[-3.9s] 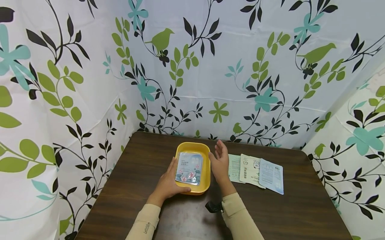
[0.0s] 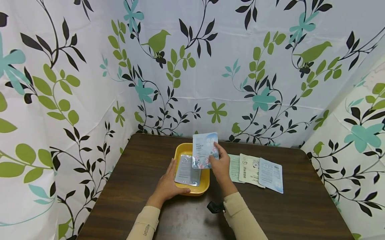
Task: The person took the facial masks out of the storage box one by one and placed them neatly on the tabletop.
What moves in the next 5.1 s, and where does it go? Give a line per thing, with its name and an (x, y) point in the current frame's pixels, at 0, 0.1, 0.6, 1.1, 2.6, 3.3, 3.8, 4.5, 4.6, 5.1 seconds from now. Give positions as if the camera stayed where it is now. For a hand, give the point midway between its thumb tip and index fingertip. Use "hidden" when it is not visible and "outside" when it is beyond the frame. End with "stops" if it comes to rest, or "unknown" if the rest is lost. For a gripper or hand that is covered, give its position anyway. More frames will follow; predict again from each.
blue floral facial mask packet: (205, 151) (209, 151) (226, 159) (236, 177) (237, 186) (236, 185) stops
right hand: (209, 149) (213, 149) (231, 157) (240, 173) (241, 184) (246, 181) (248, 168) (224, 141) (219, 141) (199, 145)

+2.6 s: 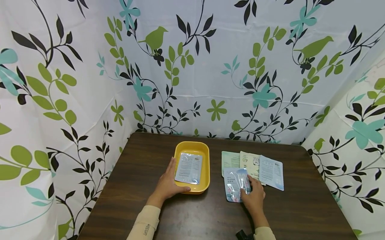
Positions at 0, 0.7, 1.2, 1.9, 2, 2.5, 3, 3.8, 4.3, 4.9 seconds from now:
right hand: (241, 182) (246, 179) (249, 166) (224, 139) (219, 139) (199, 143) (189, 155) (190, 159) (187, 158) (187, 158)

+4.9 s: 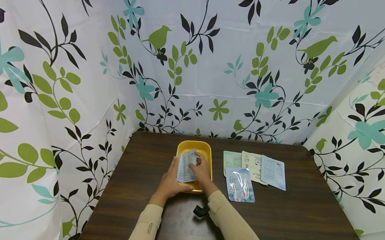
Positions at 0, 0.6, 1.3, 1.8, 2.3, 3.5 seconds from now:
pale blue facial mask packet with printed text: (187, 165) (188, 163) (190, 156) (202, 146) (220, 143) (257, 178)
right hand: (189, 157) (191, 158) (195, 151) (208, 142) (226, 139) (262, 173)

